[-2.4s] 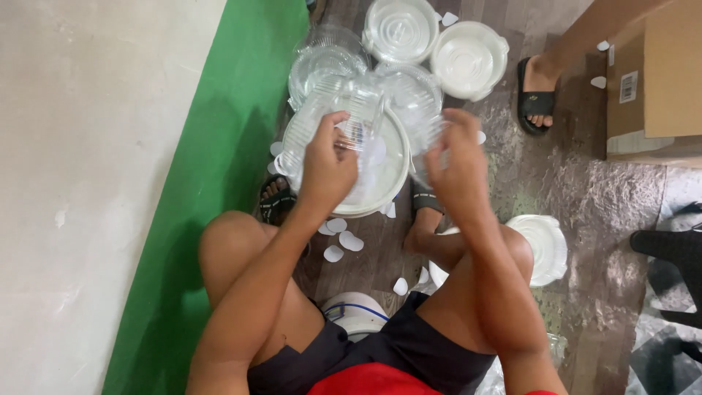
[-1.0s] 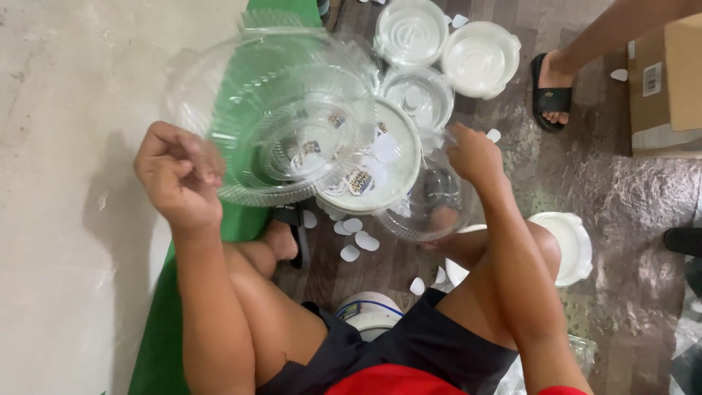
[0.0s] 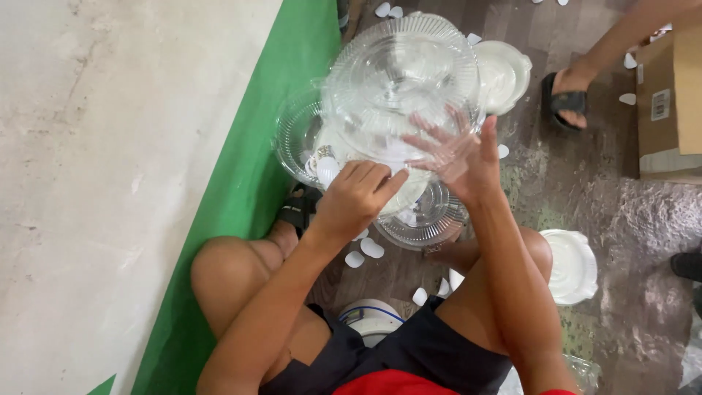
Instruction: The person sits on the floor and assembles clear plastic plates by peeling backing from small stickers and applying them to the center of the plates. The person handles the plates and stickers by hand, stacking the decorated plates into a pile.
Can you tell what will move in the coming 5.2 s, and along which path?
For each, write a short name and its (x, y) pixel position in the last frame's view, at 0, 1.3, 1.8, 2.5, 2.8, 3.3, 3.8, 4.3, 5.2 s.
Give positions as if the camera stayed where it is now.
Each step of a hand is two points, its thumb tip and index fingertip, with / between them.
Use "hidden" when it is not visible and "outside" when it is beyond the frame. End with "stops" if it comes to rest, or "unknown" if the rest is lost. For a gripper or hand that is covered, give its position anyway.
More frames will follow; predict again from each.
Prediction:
clear ribbed plastic plate: (401, 93) (316, 125) (313, 110) (313, 113) (288, 106) (253, 80) (269, 93) (312, 109) (377, 161)
clear ribbed plastic plate: (420, 211) (420, 211) (431, 209) (434, 177) (393, 151) (362, 152) (369, 163) (373, 168) hidden
left hand: (386, 171)/(407, 170) (285, 142)/(260, 125) (264, 129)/(235, 120) (265, 127)/(243, 124) (252, 128)/(209, 113) (268, 148)/(166, 124) (252, 140)/(181, 114) (224, 137)/(238, 110) (334, 141)/(327, 146)
right hand: (500, 119)/(438, 104) (446, 149)/(465, 141) (467, 188)/(465, 173) (483, 148)/(479, 125) (422, 144)/(420, 116) (379, 156)/(412, 142) (372, 159)/(397, 160) (418, 186)/(405, 163) (457, 146)/(440, 146)

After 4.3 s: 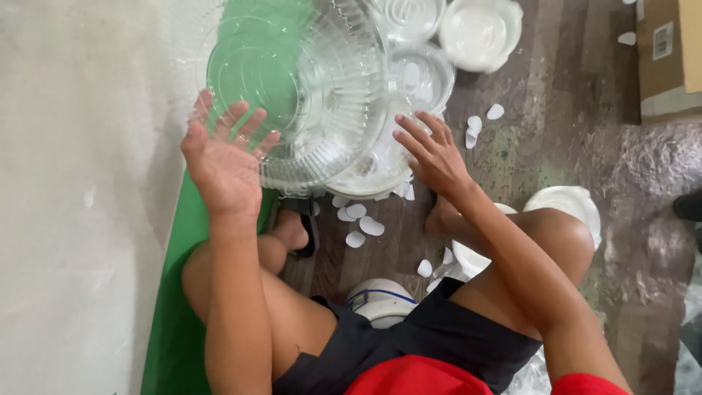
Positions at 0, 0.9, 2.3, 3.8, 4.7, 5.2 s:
clear ribbed plastic plate: (287, 82) (366, 132) stops
round printed sticker: hidden hidden (300, 139) (298, 149) (266, 142) (315, 213)
round printed sticker: hidden hidden (300, 139) (298, 149) (266, 142) (315, 213)
left hand: (190, 124)/(204, 93) (317, 116)/(311, 122) (308, 146)/(296, 176) (284, 154)/(295, 158) (256, 144)/(260, 142) (305, 216)/(304, 203)
right hand: (412, 154)/(395, 131) (449, 106)/(430, 109) (436, 117)/(441, 94) (442, 91)/(462, 70) (453, 147)/(453, 126) (413, 232)/(400, 222)

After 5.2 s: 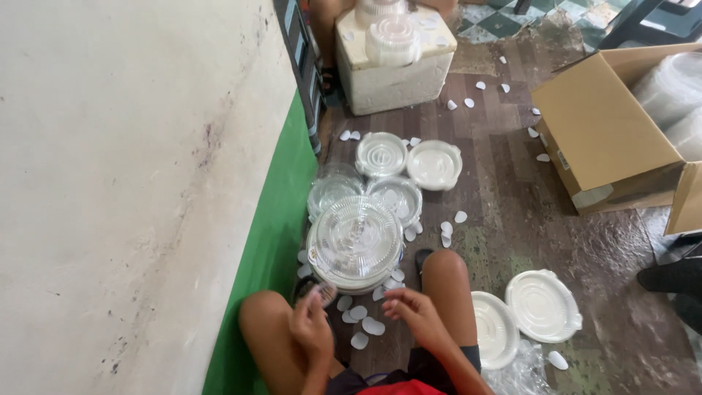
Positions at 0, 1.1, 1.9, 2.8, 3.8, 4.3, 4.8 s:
round printed sticker: (322, 294) (406, 332) (399, 311) (422, 293) (400, 315) (391, 312) (410, 283)
round printed sticker: (322, 294) (413, 338) (401, 315) (352, 324) (340, 283) (334, 280) (341, 279)
left hand: (316, 296)/(315, 288) (412, 356)/(415, 344) (403, 324)/(399, 316) (345, 333)/(350, 329) (336, 275)/(339, 282) (342, 281)/(332, 277) (328, 299)/(314, 301)
right hand: (392, 302)/(383, 297) (413, 341)/(400, 340) (404, 322)/(392, 316) (432, 293)/(428, 296) (407, 310)/(405, 315) (401, 309)/(400, 307) (418, 280)/(417, 279)

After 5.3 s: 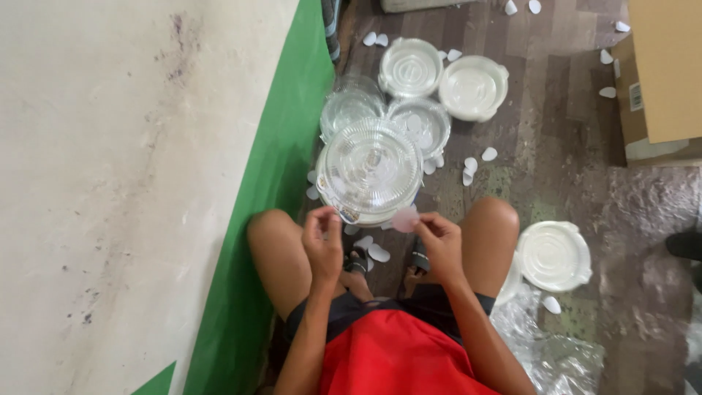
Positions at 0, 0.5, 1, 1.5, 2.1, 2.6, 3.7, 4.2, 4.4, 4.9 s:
clear ribbed plastic plate: (371, 167) (373, 164) (370, 166) (372, 175) (370, 185) stops
round printed sticker: (405, 218) (406, 199) (418, 199) (418, 214) (425, 241) (404, 265) (405, 270) (395, 271) (399, 274) (396, 266)
left hand: (336, 216)/(334, 207) (337, 164)/(322, 163) (343, 194)/(325, 185) (341, 214)/(326, 195) (344, 237)/(320, 213) (405, 268)/(398, 273) (409, 267)/(417, 286) (403, 272)/(412, 293) (405, 274)/(417, 296) (398, 270)/(413, 287)
right hand: (412, 221)/(413, 220) (414, 193)/(415, 199) (421, 193)/(426, 198) (421, 206)/(425, 211) (429, 235)/(432, 237) (407, 269)/(396, 265) (422, 291)/(411, 285) (412, 297)/(399, 288) (413, 299)/(402, 287) (416, 288)/(405, 281)

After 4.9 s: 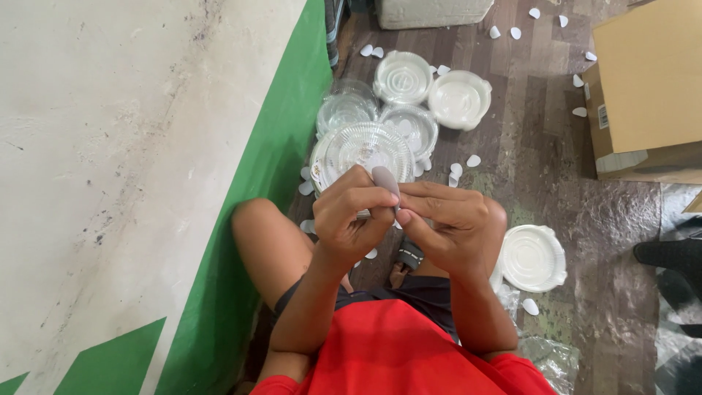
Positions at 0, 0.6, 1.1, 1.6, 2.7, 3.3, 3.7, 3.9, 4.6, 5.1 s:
left hand: (388, 186)/(400, 200) (385, 174)/(393, 184) (380, 179)/(387, 182) (379, 178)/(388, 182) (376, 191)/(378, 194) (375, 187)/(377, 194) (377, 190)/(379, 196) (379, 189)/(380, 194) (379, 188)/(382, 195) (387, 191)/(388, 189)
right hand: (402, 206)/(393, 204) (394, 199)/(392, 205) (387, 201)/(390, 206) (389, 198)/(390, 203) (386, 194)/(383, 199) (385, 195)/(383, 201) (386, 198)/(384, 203) (388, 193)/(384, 200) stops

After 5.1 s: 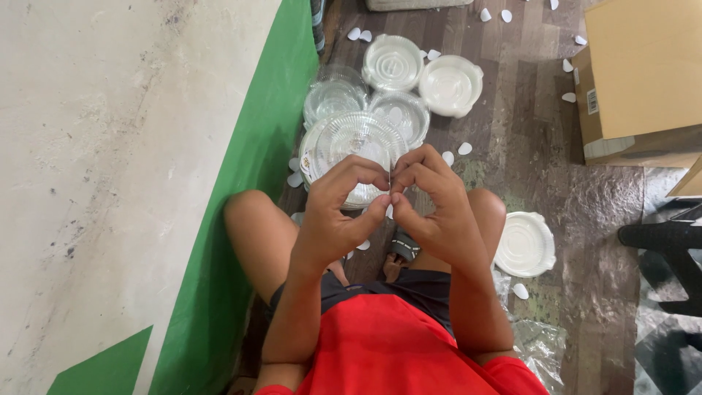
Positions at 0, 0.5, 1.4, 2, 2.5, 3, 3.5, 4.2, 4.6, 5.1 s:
round printed sticker: (391, 182) (391, 185) (386, 168) (381, 143) (347, 173) (354, 174) (361, 161) (363, 151) stops
white sticker backing paper: hidden hidden (362, 164) (297, 154) hidden hidden hidden hidden hidden hidden
left hand: (388, 191)/(389, 189) (387, 185)/(390, 192) (348, 167)/(347, 173) (294, 163)/(293, 164) (340, 161)/(344, 179) (344, 175)/(350, 182) (349, 161)/(351, 165) (353, 149)/(351, 150) stops
right hand: (393, 192)/(394, 196) (395, 187)/(397, 193) (403, 169)/(405, 175) (399, 150)/(399, 156) (359, 181)/(359, 183) (363, 185)/(366, 182) (373, 155)/(375, 156) (376, 145)/(376, 148) stops

